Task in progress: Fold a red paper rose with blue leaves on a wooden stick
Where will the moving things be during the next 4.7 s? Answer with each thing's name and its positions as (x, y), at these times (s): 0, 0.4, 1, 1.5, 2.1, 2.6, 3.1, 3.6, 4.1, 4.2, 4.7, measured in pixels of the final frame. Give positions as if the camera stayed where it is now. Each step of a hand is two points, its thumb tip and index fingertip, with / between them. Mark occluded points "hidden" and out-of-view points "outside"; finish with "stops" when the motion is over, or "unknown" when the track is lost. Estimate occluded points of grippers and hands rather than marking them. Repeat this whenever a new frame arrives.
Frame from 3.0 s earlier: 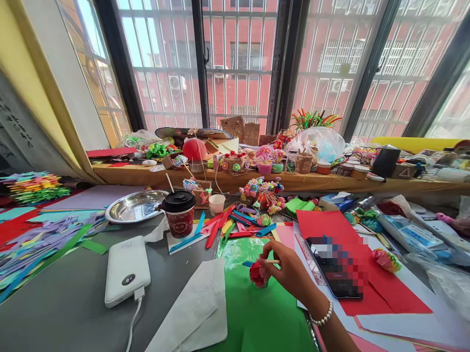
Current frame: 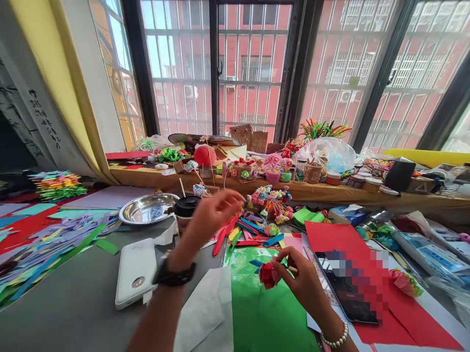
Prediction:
red paper rose with blue leaves: (269, 275) (268, 270) (268, 273) (269, 274) (268, 288) (268, 287) (268, 285) (267, 283) stops
thin wooden stick: (292, 269) (293, 272) (291, 279) (291, 286) (292, 285) (286, 283) (287, 282) (286, 279) (285, 282) (285, 283) (282, 278)
left hand: (248, 216)/(250, 213) (269, 260)/(271, 257) (269, 265)/(269, 261) (268, 268)/(268, 268) (270, 271)/(267, 272) (269, 269)/(267, 268) (271, 267)/(265, 268) (268, 266)/(266, 265) (266, 267)/(266, 265) stops
right hand: (275, 262)/(278, 264) (276, 262)/(278, 262) (276, 264)/(276, 265) (274, 268)/(275, 269) (272, 273)/(272, 273) (272, 270)/(273, 271) stops

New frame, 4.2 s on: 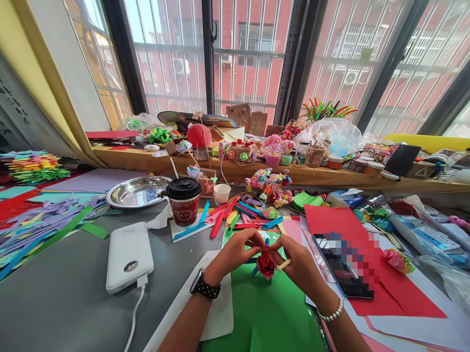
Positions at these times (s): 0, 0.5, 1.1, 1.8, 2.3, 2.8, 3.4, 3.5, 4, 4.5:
red paper rose with blue leaves: (267, 264) (267, 262) (269, 253) (270, 248) (270, 250) (273, 246) (267, 238) stops
thin wooden stick: (284, 264) (281, 260) (288, 263) (290, 250) (287, 253) (294, 253) (286, 261) (281, 261) (281, 259) (292, 253)
left hand: (266, 249)/(265, 248) (264, 249)/(265, 249) (267, 248)/(267, 237) (275, 258)/(275, 241) (276, 256)/(277, 243) (274, 259)/(276, 233) (270, 242)/(270, 234) (270, 241)/(268, 237) (268, 238)/(265, 227) (259, 229)/(258, 232)
right hand: (273, 251)/(274, 254) (274, 251)/(274, 254) (277, 244)/(276, 246) (279, 244)/(273, 240) (278, 246)/(270, 239) (285, 241)/(278, 237) (284, 251)/(270, 227) (284, 253)/(269, 226) (284, 255)/(266, 228) (282, 240)/(274, 230)

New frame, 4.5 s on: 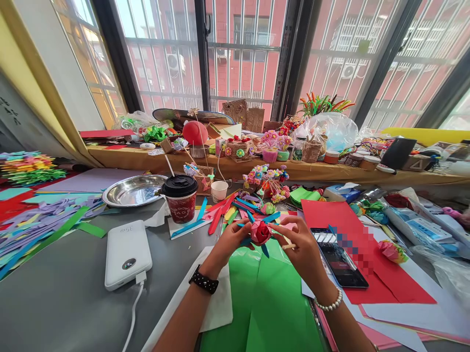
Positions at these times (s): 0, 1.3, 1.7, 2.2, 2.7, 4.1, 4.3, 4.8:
red paper rose with blue leaves: (260, 233) (262, 233) (262, 238) (263, 228) (252, 222) (261, 236) (261, 236) (269, 231)
thin wooden stick: (288, 246) (282, 257) (277, 259) (284, 249) (274, 238) (298, 254) (296, 254) (300, 247)
left hand: (255, 224)/(254, 228) (263, 245)/(263, 222) (264, 250)/(265, 227) (262, 238)/(254, 208) (257, 230)/(249, 212) (262, 240)/(258, 223) (262, 239)/(258, 223) (257, 229)/(259, 222)
right hand: (277, 234)/(270, 225) (273, 239)/(271, 239) (272, 239)/(272, 243) (273, 237)/(271, 236) (272, 238)/(268, 233) (265, 247)/(267, 247) (264, 247)/(266, 245) (269, 239)/(270, 242)

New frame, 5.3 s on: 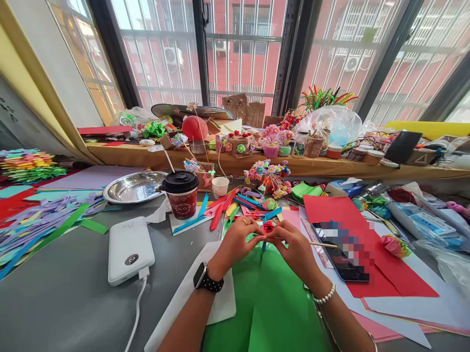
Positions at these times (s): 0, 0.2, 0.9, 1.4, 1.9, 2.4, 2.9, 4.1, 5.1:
thin wooden stick: (297, 241) (310, 255) (312, 256) (304, 247) (296, 245) (299, 247) (300, 250) (295, 244) (301, 244)
left hand: (265, 237)/(265, 236) (264, 238)/(265, 239) (267, 242)/(268, 243) (263, 229)/(260, 225) (256, 219)/(260, 223) (254, 221)/(260, 218) (260, 223)/(258, 223) (262, 224)/(267, 226) (265, 230)/(266, 227)

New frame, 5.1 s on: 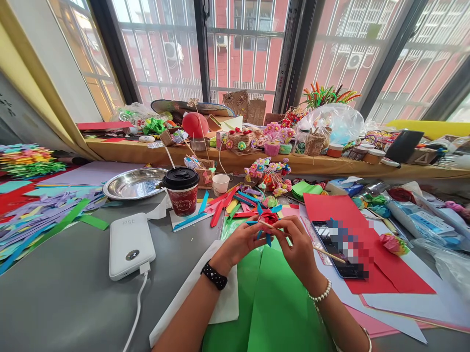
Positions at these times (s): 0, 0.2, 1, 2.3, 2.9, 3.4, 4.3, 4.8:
red paper rose with blue leaves: (267, 222) (264, 221) (266, 220) (262, 222) (262, 225) (260, 223) (259, 228) (260, 229)
thin wooden stick: (302, 242) (299, 240) (299, 237) (303, 242) (298, 239) (287, 236) (296, 247) (296, 247)
left hand: (266, 227)/(267, 224) (267, 231)/(267, 225) (269, 230)/(256, 201) (268, 234)/(261, 214) (268, 235)/(263, 218) (264, 233)/(260, 219) stops
right hand: (276, 230)/(272, 229) (272, 232)/(269, 229) (276, 229)/(274, 229) (278, 231)/(272, 228) (272, 233)/(264, 226) (267, 233)/(258, 228) (260, 237)/(260, 240) (263, 235)/(264, 239)

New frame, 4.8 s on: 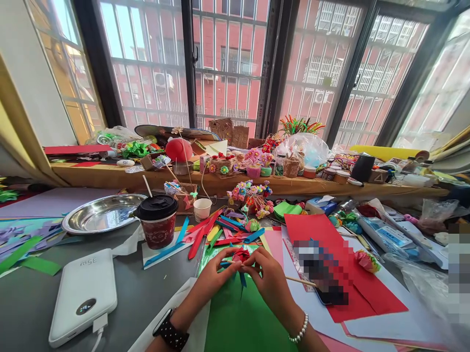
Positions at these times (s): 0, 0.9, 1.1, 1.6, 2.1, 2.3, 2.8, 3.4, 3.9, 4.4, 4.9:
thin wooden stick: (278, 276) (271, 274) (271, 273) (270, 273) (271, 273) (270, 274) (275, 274) (284, 285) (283, 283) (267, 273) (267, 274)
left hand: (241, 262)/(241, 251) (239, 271)/(240, 273) (238, 272)/(240, 272) (238, 271)/(245, 268) (239, 274)/(248, 271) (239, 274)/(246, 271) (238, 272)/(246, 270) (243, 275)/(248, 277) (241, 274)/(247, 270) (243, 275)/(239, 244) (243, 272)/(241, 246)

